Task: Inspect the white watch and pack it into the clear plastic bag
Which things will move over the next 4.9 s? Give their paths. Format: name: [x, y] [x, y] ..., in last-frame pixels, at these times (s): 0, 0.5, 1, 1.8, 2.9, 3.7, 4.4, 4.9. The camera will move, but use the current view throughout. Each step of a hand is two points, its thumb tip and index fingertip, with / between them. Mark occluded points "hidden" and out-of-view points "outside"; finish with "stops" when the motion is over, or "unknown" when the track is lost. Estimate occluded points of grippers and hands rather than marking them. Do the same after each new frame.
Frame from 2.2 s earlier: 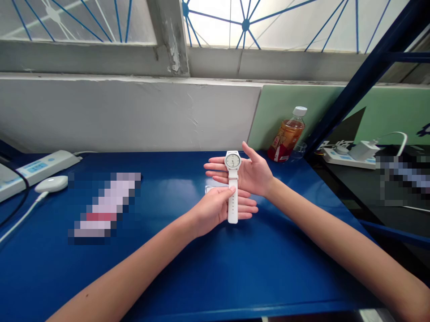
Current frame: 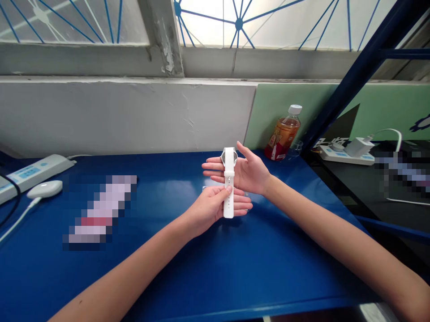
white wristwatch: [229, 172] [231, 171] [231, 172] [235, 165] [238, 183] [246, 190] [249, 190] [239, 191]
clear plastic bag with white card and round tag: [207, 189] [207, 189] [207, 189] [207, 189] [207, 189] [233, 196] [224, 196] [219, 195]
left hand: [234, 187]/[247, 196] [238, 187]/[248, 196] [237, 193]/[252, 198] [217, 171]/[242, 187] [246, 193]/[252, 207] [233, 200]/[237, 189] [226, 208]/[227, 185] [223, 206]/[223, 186]
right hand: [235, 144]/[209, 160] [237, 142]/[210, 160] [239, 140]/[209, 161] [243, 138]/[236, 143] [254, 152]/[223, 165] [245, 188]/[240, 186] [257, 185]/[252, 186] [250, 195]/[240, 185]

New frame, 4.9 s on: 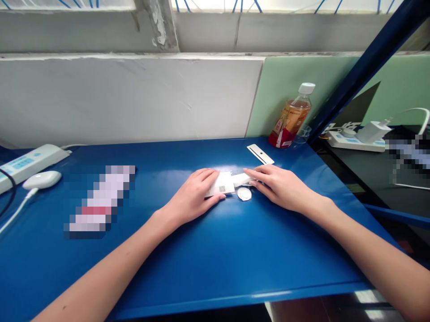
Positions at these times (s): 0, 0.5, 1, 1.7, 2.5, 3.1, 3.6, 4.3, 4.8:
clear plastic bag with white card and round tag: [221, 184] [221, 184] [224, 186] [225, 186] [230, 188] [229, 188] [229, 188] [228, 189] [231, 191]
left hand: [225, 196]/[224, 175] [225, 197]/[224, 175] [227, 199]/[227, 178] [228, 197]/[226, 179] [228, 197]/[227, 176] [228, 198]/[228, 178] [229, 198]/[229, 179] [231, 202]/[229, 178] [231, 202]/[233, 180]
right hand: [253, 184]/[243, 173] [254, 186]/[240, 174] [249, 189]/[240, 186] [244, 197]/[239, 169] [256, 177]/[251, 169] [243, 195]/[234, 182] [242, 197]/[232, 184] [241, 196]/[232, 184] [248, 184]/[239, 181]

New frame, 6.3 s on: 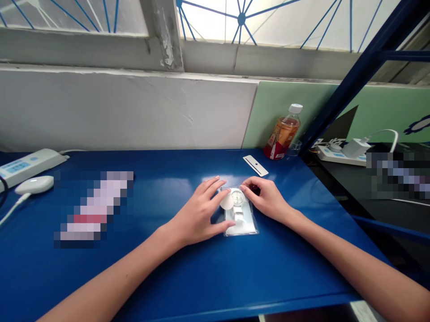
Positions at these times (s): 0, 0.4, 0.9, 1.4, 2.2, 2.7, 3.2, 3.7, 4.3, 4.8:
white wristwatch: [237, 204] [238, 205] [232, 201] [230, 199] [230, 198] [230, 197] [230, 198] [230, 198] [229, 198] [235, 197]
clear plastic bag with white card and round tag: [239, 214] [239, 214] [233, 208] [231, 204] stops
left hand: [233, 223]/[232, 193] [230, 219]/[224, 206] [230, 227]/[229, 188] [229, 228]/[224, 183] [229, 228]/[219, 182] unknown
right hand: [242, 187]/[242, 193] [244, 190]/[237, 188] [240, 228]/[231, 184] [237, 227]/[230, 180] [244, 225]/[237, 179] [243, 226]/[237, 181] [243, 226]/[238, 180] [243, 225]/[236, 180] [243, 216]/[235, 179] [245, 204]/[237, 187]

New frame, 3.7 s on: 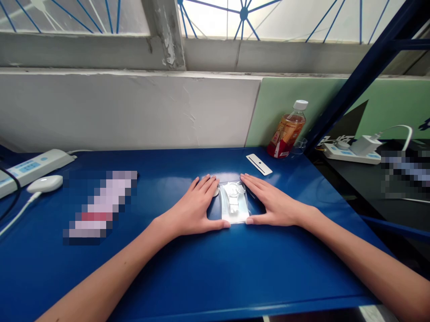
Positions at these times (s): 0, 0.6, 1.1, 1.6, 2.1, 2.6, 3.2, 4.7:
left hand: [231, 227]/[221, 181] [229, 226]/[222, 180] [218, 200]/[219, 186] [221, 216]/[220, 185] [221, 220]/[220, 186] [222, 210]/[226, 189] [221, 190]/[226, 193] [230, 210]/[225, 184]
right hand: [246, 224]/[240, 178] [246, 216]/[238, 178] [249, 203]/[241, 186] [249, 210]/[239, 181] [251, 217]/[240, 181] [253, 217]/[240, 182] [252, 191]/[248, 188] [243, 207]/[240, 183]

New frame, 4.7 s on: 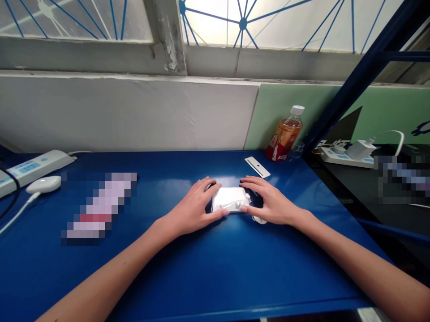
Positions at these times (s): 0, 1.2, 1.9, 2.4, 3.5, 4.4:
white wristwatch: hidden hidden hidden [249, 190] [279, 178] [242, 181]
clear plastic bag with white card and round tag: [230, 199] [227, 200] [227, 200] [223, 197] [225, 202] [219, 196]
left hand: [228, 213]/[223, 187] [222, 215]/[221, 190] [225, 216]/[223, 188] [222, 209]/[220, 186] [224, 216]/[222, 190] [248, 183]/[255, 188]
right hand: [241, 209]/[238, 186] [251, 196]/[245, 197] [246, 206]/[239, 195] [257, 194]/[251, 187] [269, 176]/[274, 180] [234, 153]/[228, 166]

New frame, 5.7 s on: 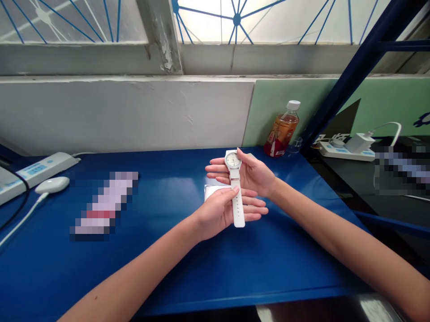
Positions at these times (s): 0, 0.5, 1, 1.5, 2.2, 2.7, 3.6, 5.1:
white wristwatch: [234, 174] [233, 173] [235, 173] [235, 172] [234, 172] [247, 158] [238, 178] [237, 171]
left hand: [241, 186]/[258, 195] [239, 185]/[254, 194] [240, 184]/[257, 196] [239, 186]/[256, 197] [241, 185]/[255, 195] [233, 176]/[252, 191] [253, 200]/[257, 197] [243, 186]/[256, 196]
right hand: [235, 149]/[213, 163] [235, 149]/[214, 159] [236, 151]/[217, 160] [239, 146]/[214, 159] [239, 148]/[214, 163] [251, 136]/[239, 143] [229, 166]/[216, 164] [243, 141]/[217, 158]

